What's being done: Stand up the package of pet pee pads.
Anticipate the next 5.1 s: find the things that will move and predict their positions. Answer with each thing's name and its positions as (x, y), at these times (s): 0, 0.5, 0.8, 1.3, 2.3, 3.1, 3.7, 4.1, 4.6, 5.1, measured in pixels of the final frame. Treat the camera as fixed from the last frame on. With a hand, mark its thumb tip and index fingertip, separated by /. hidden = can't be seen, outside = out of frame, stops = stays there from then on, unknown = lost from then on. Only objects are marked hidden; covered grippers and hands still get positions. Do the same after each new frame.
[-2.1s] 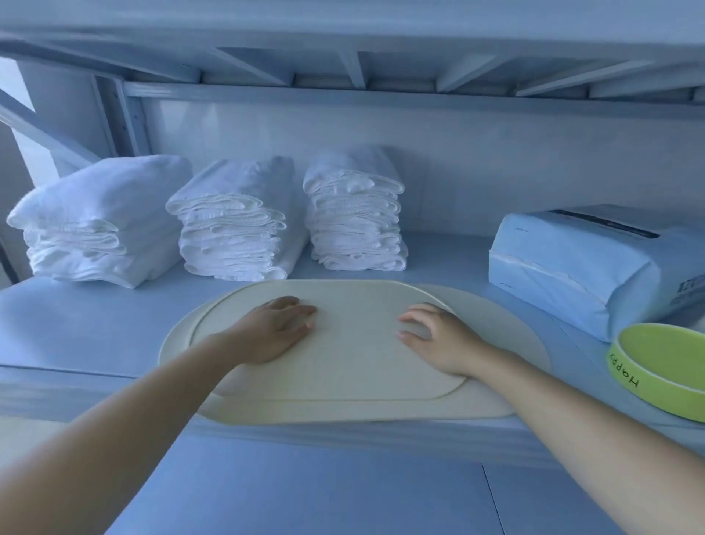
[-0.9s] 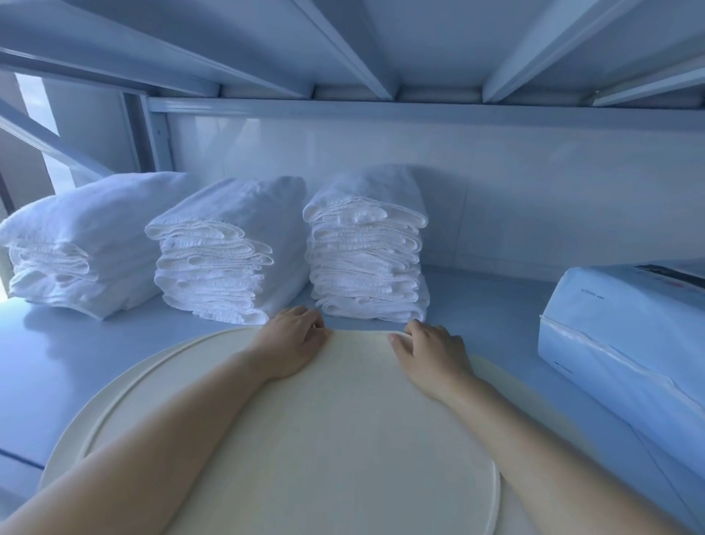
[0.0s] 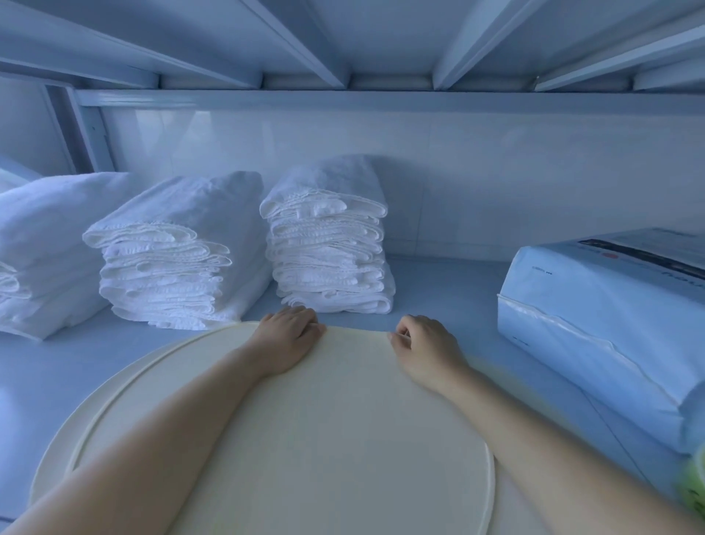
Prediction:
cream oval silicone mat: (297, 441) (275, 453) (376, 447) stops
blue honeycare pee pad package: (617, 320) (617, 320) (617, 320) (617, 320) (617, 320) outside (681, 304) (635, 306) (682, 325) (655, 311)
left hand: (322, 324)/(308, 334) (317, 321)/(311, 328) (317, 344)/(340, 337) (348, 390)/(369, 342) (682, 401)/(671, 363) (540, 317)/(514, 283) (491, 292)/(487, 296) (479, 319)/(470, 325) (515, 356)/(506, 347) (516, 349)/(514, 342)
right hand: (393, 330)/(404, 342) (399, 326)/(403, 321) (387, 370)/(393, 346) (418, 388)/(415, 395) outside outside (677, 343)/(682, 284) (699, 344)/(694, 284) outside outside

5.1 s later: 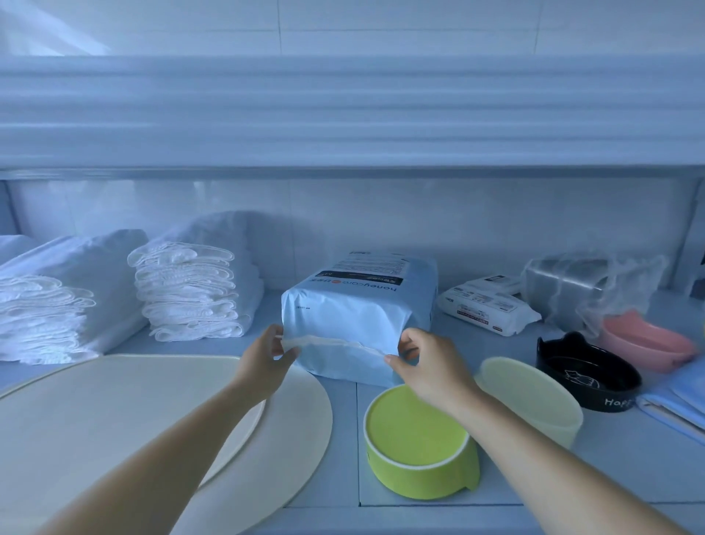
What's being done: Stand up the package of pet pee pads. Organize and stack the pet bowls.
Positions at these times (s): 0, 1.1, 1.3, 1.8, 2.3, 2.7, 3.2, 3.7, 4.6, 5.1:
blue honeycare pee pad package: (359, 311) (379, 262) (374, 264) (366, 265) (365, 263) (363, 249) stops
green pet bowl: (420, 441) (420, 441) (420, 441) (420, 441) (420, 441) (420, 441) (420, 441) (420, 441) (424, 421) (415, 406)
left hand: (296, 348)/(292, 343) (327, 234)/(322, 229) (318, 227)/(310, 218) (304, 259)/(297, 231) (314, 264)/(295, 211) (326, 286)/(322, 248) (353, 305)/(351, 274) (399, 358)/(404, 337) (419, 446)/(411, 423) (422, 441)/(414, 397)
right hand: (385, 355)/(397, 355) (424, 311)/(456, 234) (428, 288)/(445, 228) (417, 247)/(424, 217) (393, 265)/(407, 206) (394, 279)/(400, 236) (405, 292)/(403, 258) (437, 352)/(420, 321) (447, 435)/(422, 404) (441, 413)/(421, 388)

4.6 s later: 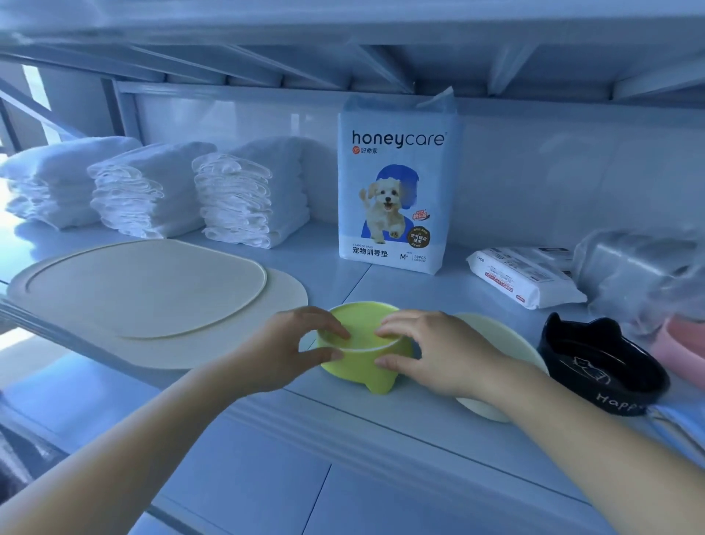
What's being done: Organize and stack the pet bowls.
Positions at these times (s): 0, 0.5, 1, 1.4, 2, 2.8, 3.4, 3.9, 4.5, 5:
green pet bowl: (365, 343) (367, 331) (371, 321) (347, 297) (344, 281) (345, 299) (357, 289) (362, 285) stops
cream pet bowl: (501, 364) (501, 364) (501, 364) (501, 364) (501, 364) (501, 364) (501, 364) (501, 364) (486, 365) (473, 346)
left hand: (342, 357)/(349, 339) (357, 359)/(367, 322) (350, 344)/(364, 311) (313, 324)/(336, 276) (311, 246)/(326, 241) (324, 293)/(336, 286) (320, 291)/(336, 275) (326, 291)/(341, 279) (452, 377)/(471, 319) (448, 357)/(461, 301)
right hand: (373, 357)/(369, 328) (385, 341)/(380, 317) (387, 350)/(379, 314) (349, 301)/(347, 275) (346, 263)/(348, 247) (321, 296)/(335, 292) (338, 300)/(350, 302) (397, 286)/(407, 267) (461, 382)/(481, 354) (481, 341)/(477, 330)

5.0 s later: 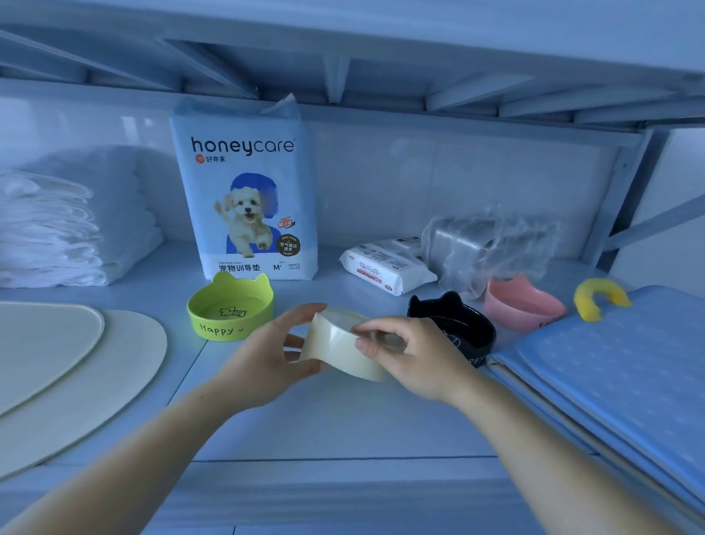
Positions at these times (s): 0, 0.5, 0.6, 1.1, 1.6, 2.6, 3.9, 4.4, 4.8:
cream pet bowl: (350, 345) (363, 335) (363, 334) (358, 322) (334, 322) (327, 319) stops
pink pet bowl: (523, 303) (523, 303) (523, 303) (523, 303) (523, 303) (523, 303) (523, 303) (509, 310) (498, 313)
left hand: (328, 364)/(330, 306) (359, 287)/(368, 274) (361, 283)/(370, 270) (316, 331)/(326, 288) (289, 305)/(293, 290) (338, 347)/(325, 294) (467, 298)/(476, 273) (475, 303)/(467, 282) (447, 301)/(433, 287)
right hand: (353, 340)/(349, 330) (385, 316)/(385, 294) (389, 315)/(388, 291) (382, 292)/(379, 284) (378, 305)/(383, 314) (391, 309)/(390, 287) (562, 274)/(550, 273) (515, 306)/(511, 307) (494, 308)/(493, 317)

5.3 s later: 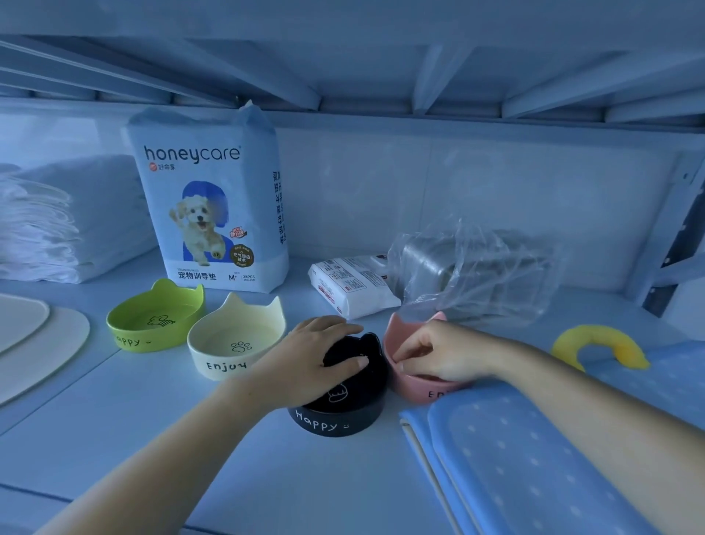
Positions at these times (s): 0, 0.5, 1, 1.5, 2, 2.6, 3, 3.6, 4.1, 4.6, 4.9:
black pet bowl: (339, 386) (329, 374) (325, 369) (320, 365) stops
pink pet bowl: (427, 360) (417, 358) (414, 359) stops
white wet wipes pack: (351, 288) (351, 288) (351, 288) (351, 288) (340, 287) (343, 289) (332, 284) (313, 281) (310, 273) (314, 277) (314, 280)
left hand: (369, 356)/(367, 322) (362, 371)/(362, 319) (340, 365)/(347, 359) (286, 322)/(297, 322) (235, 293)/(246, 290) (244, 282)/(253, 278) (253, 272)/(264, 268) (278, 274)/(287, 268) (287, 273)/(302, 266) (287, 266)/(300, 261) (294, 270)/(307, 267)
right hand: (391, 366)/(396, 374) (383, 378)/(381, 372) (380, 368)/(377, 367) (349, 309)/(343, 299) (327, 292)/(342, 274) (331, 296)/(353, 283) (328, 283)/(342, 287) (322, 269)/(316, 277) (310, 255)/(319, 265) (324, 277)/(326, 279) (342, 272)/(344, 263)

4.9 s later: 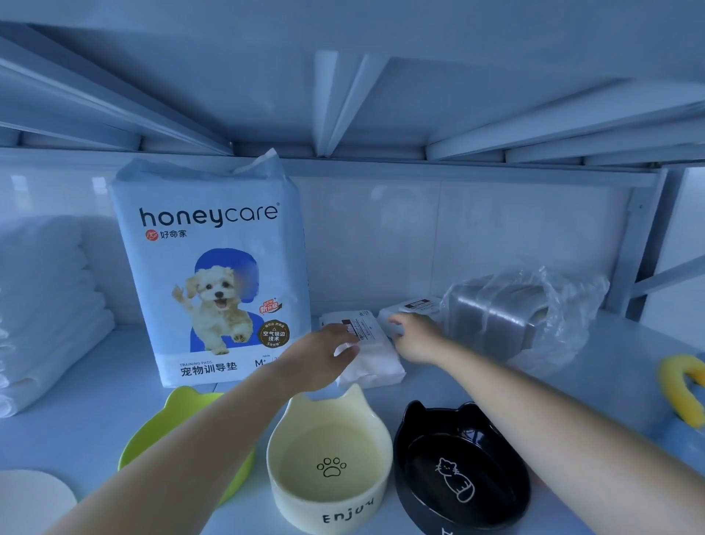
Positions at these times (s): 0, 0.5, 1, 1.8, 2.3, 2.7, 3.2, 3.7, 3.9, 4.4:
white wet wipes pack: (362, 349) (357, 348) (353, 348) stops
white wet wipes pack: (411, 314) (415, 312) (411, 317) (421, 335) stops
left hand: (354, 343)/(359, 336) (359, 348)/(349, 338) (323, 343)/(335, 313) (534, 378)/(532, 356) outside outside outside outside outside (542, 320)/(530, 288)
right hand: (395, 334)/(387, 321) (382, 311)/(390, 330) (397, 326)/(393, 341) (638, 372)/(608, 350) outside outside outside outside outside (583, 316)/(561, 279)

